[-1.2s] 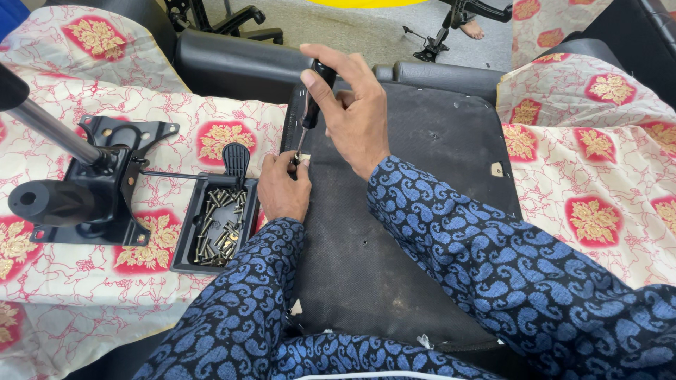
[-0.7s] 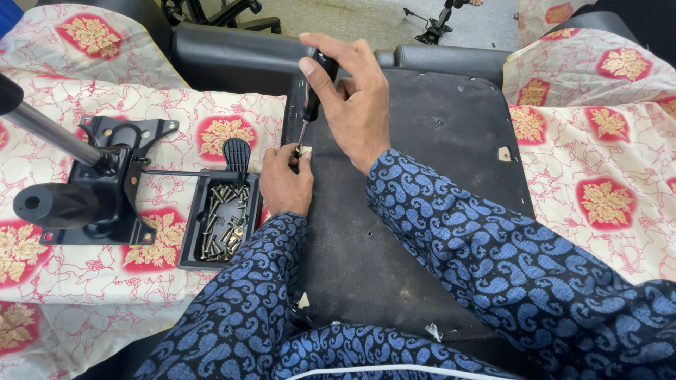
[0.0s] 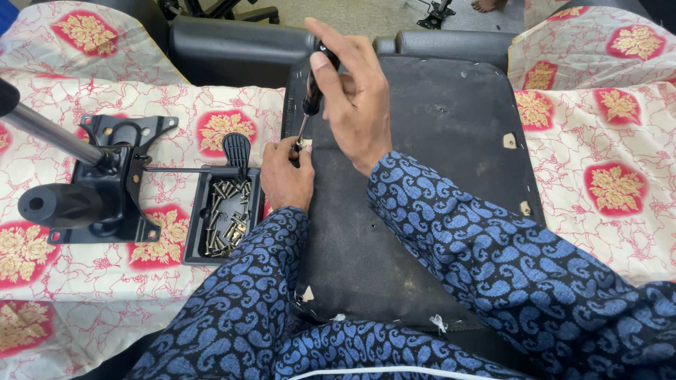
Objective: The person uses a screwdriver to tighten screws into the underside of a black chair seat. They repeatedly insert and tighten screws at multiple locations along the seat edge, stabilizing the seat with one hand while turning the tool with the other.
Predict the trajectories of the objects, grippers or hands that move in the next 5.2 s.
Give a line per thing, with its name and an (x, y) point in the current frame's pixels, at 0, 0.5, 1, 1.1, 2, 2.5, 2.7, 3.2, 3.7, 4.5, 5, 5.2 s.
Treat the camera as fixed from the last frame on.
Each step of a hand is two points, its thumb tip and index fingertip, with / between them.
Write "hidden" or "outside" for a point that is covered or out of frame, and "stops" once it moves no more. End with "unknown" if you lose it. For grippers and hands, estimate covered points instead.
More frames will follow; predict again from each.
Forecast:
right hand: (312, 58)/(309, 26) (307, 66)/(301, 29) (312, 65)/(306, 27) (312, 64)/(308, 27) (308, 55)/(301, 18) (310, 55)/(303, 18) (296, 59)/(297, 22) (294, 55)/(292, 26) (297, 56)/(296, 25) (314, 53)/(306, 19) (315, 54)/(308, 15) (305, 57)/(304, 21)

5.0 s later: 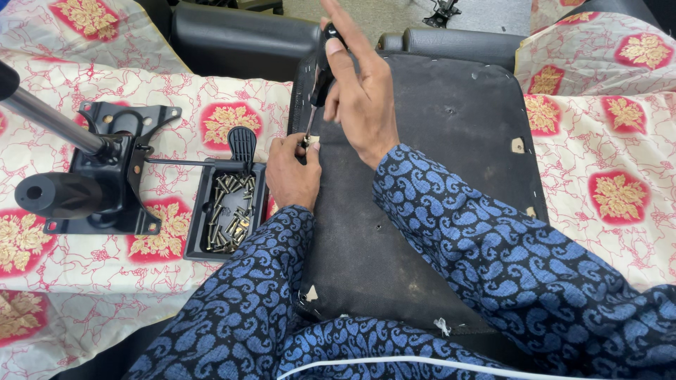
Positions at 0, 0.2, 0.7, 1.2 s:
right hand: (329, 47)/(323, 7) (318, 51)/(318, 14) (317, 50)/(316, 18) (314, 48)/(310, 17)

